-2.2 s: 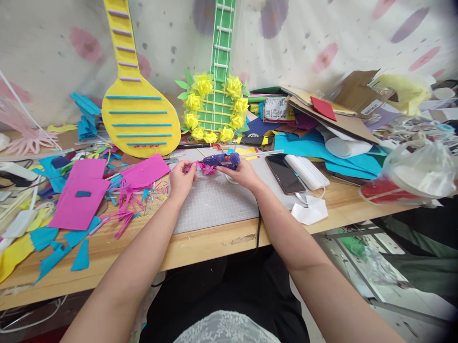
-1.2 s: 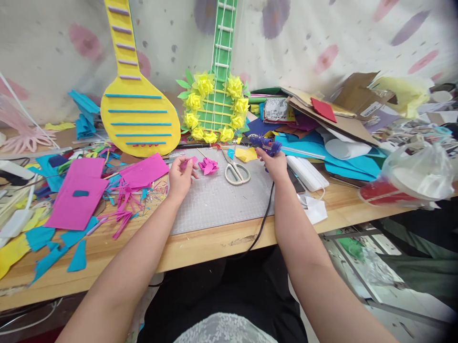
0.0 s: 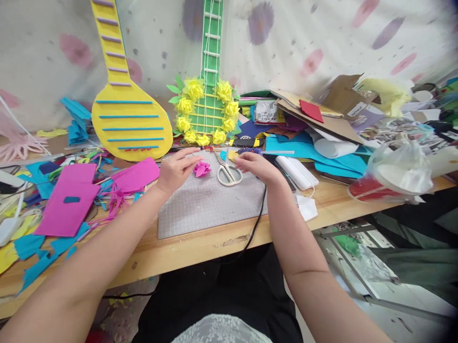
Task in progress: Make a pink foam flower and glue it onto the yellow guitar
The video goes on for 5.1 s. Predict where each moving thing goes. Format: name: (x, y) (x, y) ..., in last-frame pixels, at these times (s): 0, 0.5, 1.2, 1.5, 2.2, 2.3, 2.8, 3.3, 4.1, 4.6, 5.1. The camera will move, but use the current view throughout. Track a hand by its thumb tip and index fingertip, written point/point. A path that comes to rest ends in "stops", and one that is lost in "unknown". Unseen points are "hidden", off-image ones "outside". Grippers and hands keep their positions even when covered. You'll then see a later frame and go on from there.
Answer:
left hand: (199, 162)/(202, 159) (205, 168)/(209, 162) (204, 159)/(197, 151) (202, 160)/(195, 153) (202, 163)/(193, 153) (201, 164)/(191, 153) (203, 155)/(192, 153) (199, 149)/(194, 153) (206, 156)/(203, 159) (200, 168)/(199, 160) (201, 171)/(199, 160)
right hand: (233, 160)/(237, 165) (206, 164)/(202, 157) (201, 163)/(201, 157) (211, 157)/(208, 152) (216, 165)/(207, 160) (214, 167)/(204, 162) (210, 167)/(200, 165) stops

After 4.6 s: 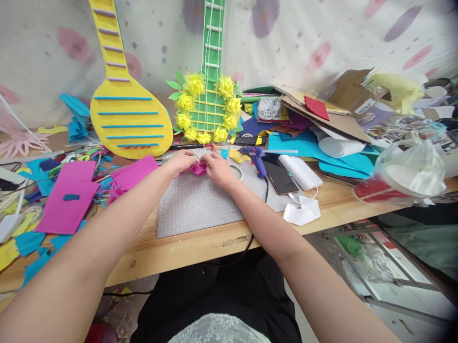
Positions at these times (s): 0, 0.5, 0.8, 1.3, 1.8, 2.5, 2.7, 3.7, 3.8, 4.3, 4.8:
blue hot glue gun: (255, 153) (255, 153) (255, 153) (255, 153) (255, 153) (255, 153) (255, 153) (252, 153) (253, 153) (260, 145) (223, 158)
pink foam petal: hidden hidden hidden hidden hidden (179, 173) (180, 171) (178, 164) (179, 165) (173, 158) (183, 165)
left hand: (200, 166)/(199, 158) (201, 169)/(199, 159) (202, 164)/(200, 160) (203, 166)/(200, 160) (201, 170)/(197, 163) (177, 164)/(174, 164) (182, 173)/(176, 171) (182, 166)/(180, 170) (181, 165)/(181, 167) (174, 161)/(177, 160) (184, 165)/(183, 169)
right hand: (209, 165)/(199, 163) (207, 165)/(198, 163) (211, 166)/(200, 160) (210, 167)/(199, 162) (225, 160)/(217, 150) (233, 159)/(227, 149) (231, 159)/(227, 155) (243, 159)/(247, 158) (243, 159)/(248, 159) (248, 147)/(250, 154) (214, 165)/(220, 170)

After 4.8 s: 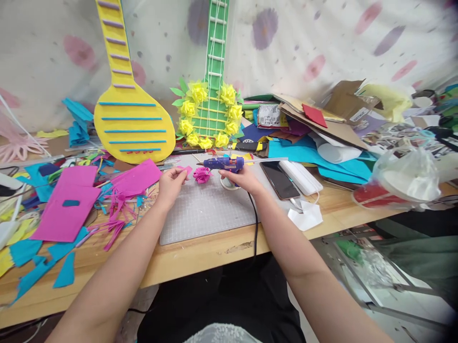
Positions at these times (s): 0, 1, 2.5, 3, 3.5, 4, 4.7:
blue hot glue gun: (228, 164) (222, 166) (255, 158) stops
pink foam petal: (187, 170) (189, 170) (172, 161) (178, 154) (189, 154) (200, 164) (204, 162)
left hand: (187, 170)/(187, 174) (189, 170)/(189, 172) (173, 162)/(172, 163) (180, 156)/(177, 154) (189, 157)/(184, 146) (195, 168)/(196, 166) (199, 158)/(202, 153)
right hand: (219, 171)/(223, 175) (212, 174)/(211, 168) (246, 161)/(250, 165) (253, 174)/(267, 174) (210, 171)/(199, 161) (212, 172)/(207, 161) (205, 158)/(203, 149)

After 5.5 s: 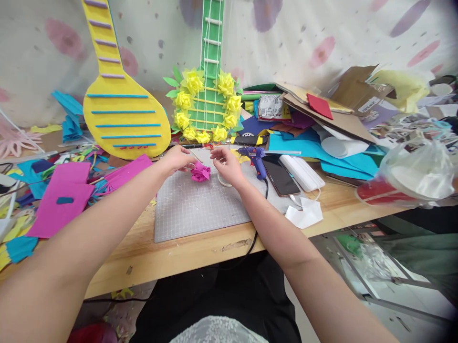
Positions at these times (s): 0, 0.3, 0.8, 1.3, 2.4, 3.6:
left hand: (200, 164)/(192, 154) (198, 164)/(190, 154) (198, 166)/(190, 155) (199, 171)/(193, 158) (201, 164)/(201, 164) (195, 175)/(194, 151)
right hand: (215, 162)/(211, 155) (215, 168)/(204, 160) (210, 170)/(200, 167) (210, 170)/(199, 166) (209, 170)/(198, 168) (205, 168)/(206, 160)

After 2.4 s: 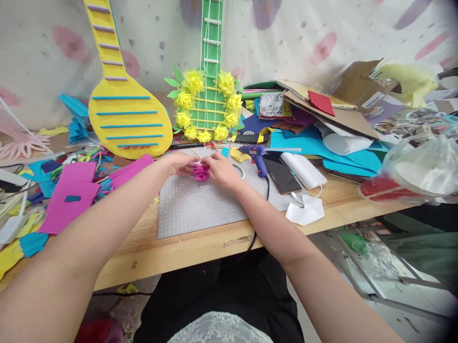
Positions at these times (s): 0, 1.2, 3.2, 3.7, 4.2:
pink foam flower: (201, 171) (202, 171) (203, 161) (202, 158) (194, 168)
left hand: (202, 162)/(202, 163) (196, 173)/(195, 149) (203, 164)/(195, 153) (202, 166)/(194, 149) (196, 159)/(189, 152)
right hand: (210, 168)/(200, 166) (206, 166)/(207, 159) (210, 157)/(214, 153) (204, 160)/(210, 151) (196, 174)/(187, 155)

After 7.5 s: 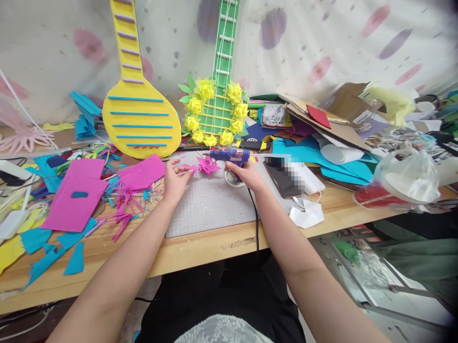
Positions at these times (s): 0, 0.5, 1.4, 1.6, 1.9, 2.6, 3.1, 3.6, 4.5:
blue hot glue gun: (233, 156) (226, 167) (227, 167) (226, 167) (227, 167) (263, 151) (259, 156) stops
pink foam petal: (192, 169) (196, 169) (199, 170) (199, 170) (199, 171) (193, 167) (184, 163) (191, 162) (202, 160)
left hand: (193, 170)/(180, 162) (197, 170)/(182, 162) (199, 170)/(184, 162) (200, 171)/(185, 162) (200, 172)/(186, 161) (194, 167)/(180, 159) (189, 161)/(179, 150) (212, 172)/(212, 168) (206, 160)/(197, 154)
right hand: (225, 162)/(228, 169) (220, 174)/(222, 174) (220, 174)/(220, 171) (219, 174)/(220, 170) (219, 173)/(220, 172) (252, 153)/(255, 159) (255, 171)/(266, 170) (209, 162)/(207, 160) (220, 153)/(218, 148)

